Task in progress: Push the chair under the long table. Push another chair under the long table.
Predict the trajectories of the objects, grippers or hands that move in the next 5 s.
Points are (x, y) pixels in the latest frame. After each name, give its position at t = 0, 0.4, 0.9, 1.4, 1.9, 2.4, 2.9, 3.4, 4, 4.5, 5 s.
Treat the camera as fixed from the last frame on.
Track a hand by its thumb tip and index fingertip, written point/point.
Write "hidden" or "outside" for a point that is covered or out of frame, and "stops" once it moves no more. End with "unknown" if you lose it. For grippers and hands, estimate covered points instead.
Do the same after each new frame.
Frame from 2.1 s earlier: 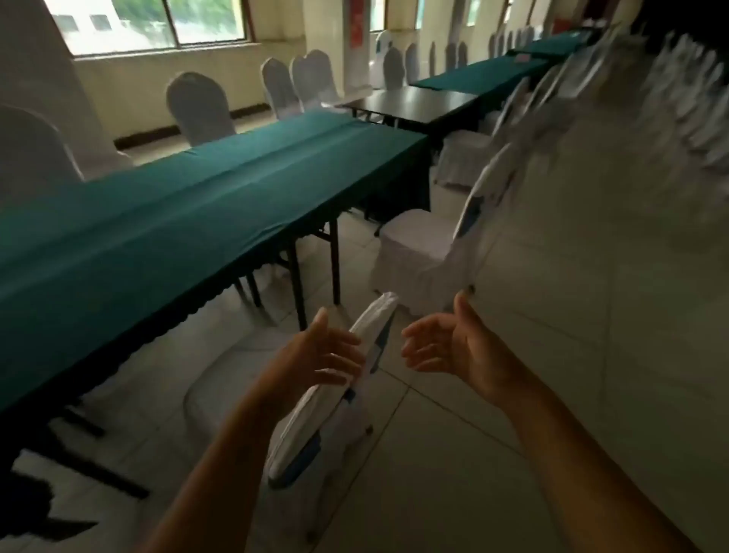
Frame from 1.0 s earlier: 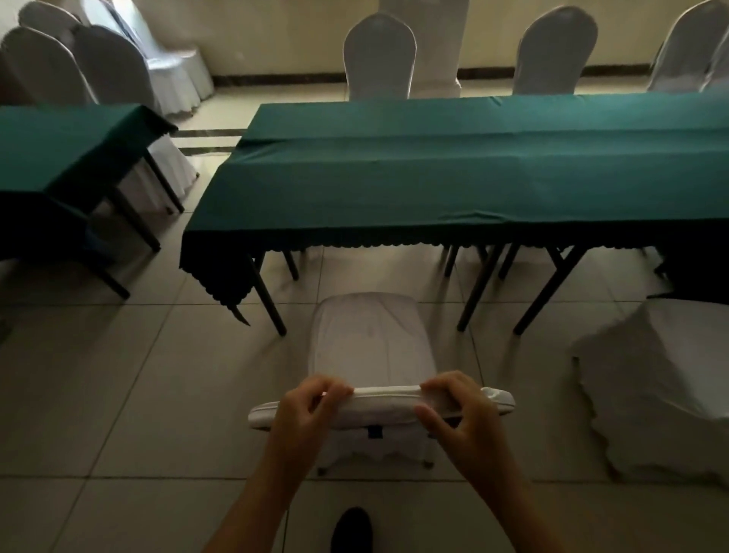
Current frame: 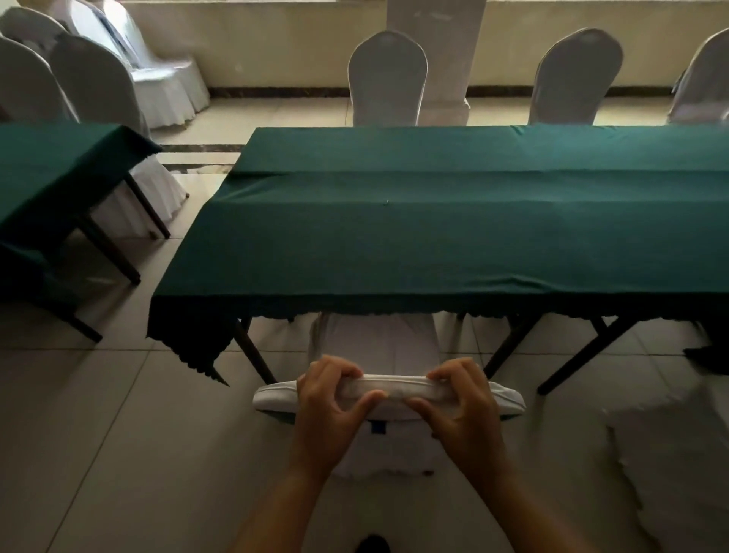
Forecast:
white-covered chair with blue sash: (382, 408) (380, 341) (384, 325) (427, 360) stops
left hand: (384, 392)/(361, 379) (379, 279)/(361, 274) (379, 246)/(363, 246) (387, 263)/(387, 253) outside unknown
right hand: (406, 399)/(429, 382) (395, 282)/(413, 276) (392, 251)/(410, 248) (448, 263)/(442, 273) outside unknown

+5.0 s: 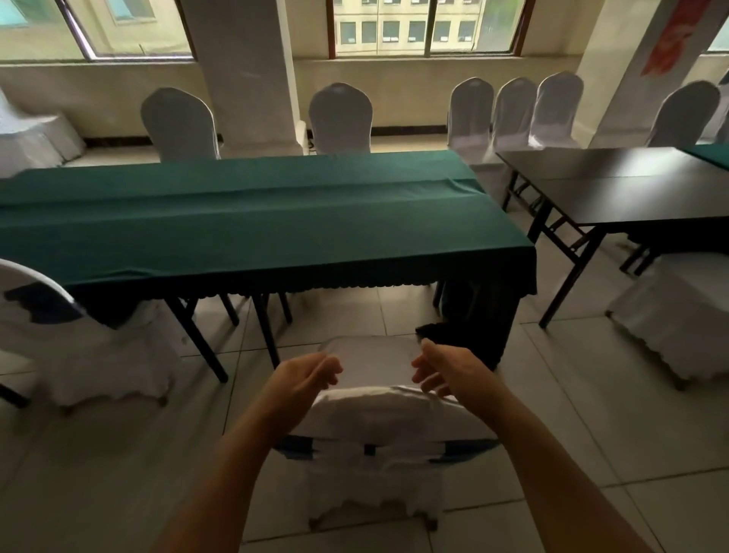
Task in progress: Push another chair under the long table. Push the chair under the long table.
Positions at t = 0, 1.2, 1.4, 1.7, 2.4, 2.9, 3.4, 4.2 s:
white-covered chair with blue sash: (374, 439) (378, 375) (379, 346) (385, 308) (383, 252) (384, 240) (384, 217) hidden
left hand: (339, 356)/(344, 378) (370, 320)/(346, 322) (374, 293)/(351, 296) (382, 256)/(361, 262) (378, 210)/(359, 220) (378, 209)/(361, 219) (351, 183)/(360, 206) outside
right hand: (424, 345)/(412, 369) (388, 321)/(406, 314) (390, 294)/(407, 287) (397, 254)/(411, 252) (391, 209)/(402, 210) (392, 212)/(401, 209) (415, 155)/(393, 188) outside

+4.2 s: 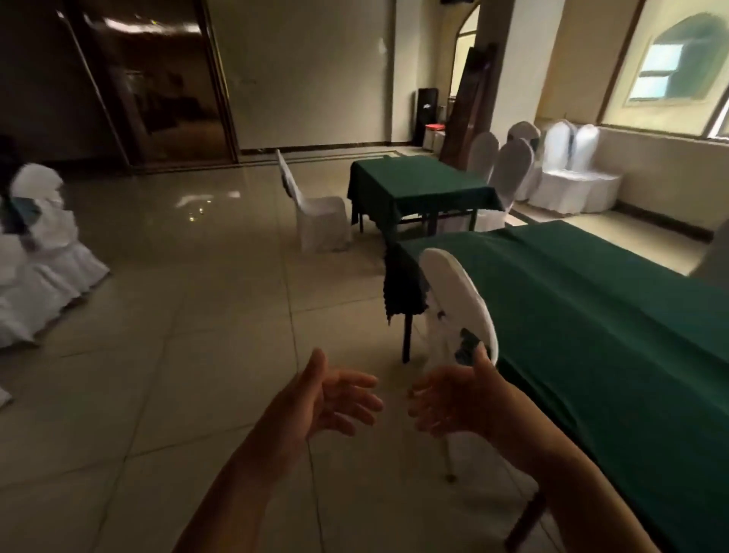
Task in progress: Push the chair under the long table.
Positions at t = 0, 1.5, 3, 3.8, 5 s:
left hand: (319, 351)/(374, 387) (340, 123)/(355, 141) (513, 116)/(517, 133) (616, 114)/(622, 129) outside
right hand: (469, 343)/(413, 392) (380, 132)/(366, 145) (527, 118)/(522, 135) (642, 119)/(631, 132) outside

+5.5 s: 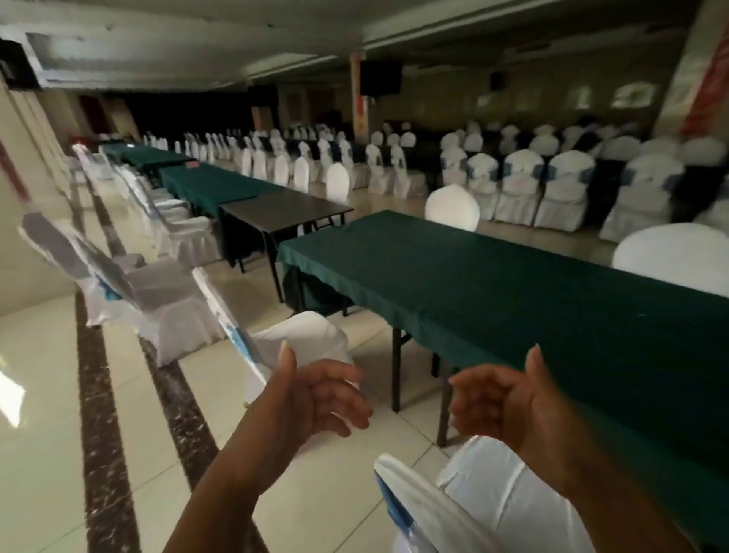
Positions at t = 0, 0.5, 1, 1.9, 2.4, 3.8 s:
white-covered chair with blue sash: (456, 513) (456, 513) (456, 513) (456, 513) outside (587, 405)
left hand: (295, 344)/(364, 385) (411, 267)/(456, 320) (406, 287)/(453, 352) (437, 491)/(443, 492) (467, 506)/(455, 468) (588, 359)/(577, 340)
right hand: (534, 348)/(450, 385) (618, 313)/(529, 335) (605, 392)/(520, 390) outside (510, 533)/(543, 539) (621, 373)/(647, 370)

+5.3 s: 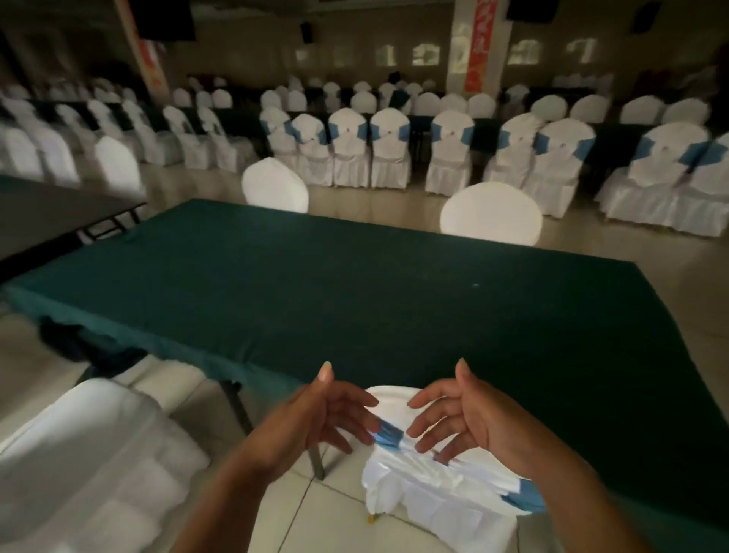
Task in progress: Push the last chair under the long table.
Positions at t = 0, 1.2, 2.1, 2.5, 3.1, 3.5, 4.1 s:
right hand: (450, 353)/(409, 406) outside outside outside outside outside outside

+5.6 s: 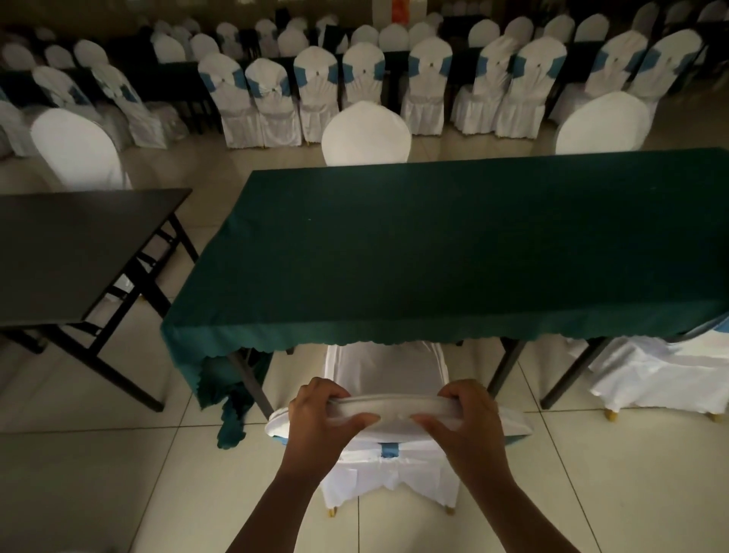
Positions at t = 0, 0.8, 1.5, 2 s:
white-covered chair with blue sash: (390, 431) (374, 300) (357, 260) (358, 269)
left hand: (377, 418)/(349, 403) (358, 318)/(338, 307) (353, 285)/(335, 273) (355, 282)/(339, 275)
right hand: (410, 418)/(437, 399) (386, 321)/(407, 305) (379, 287)/(397, 272) (381, 282)/(396, 271)

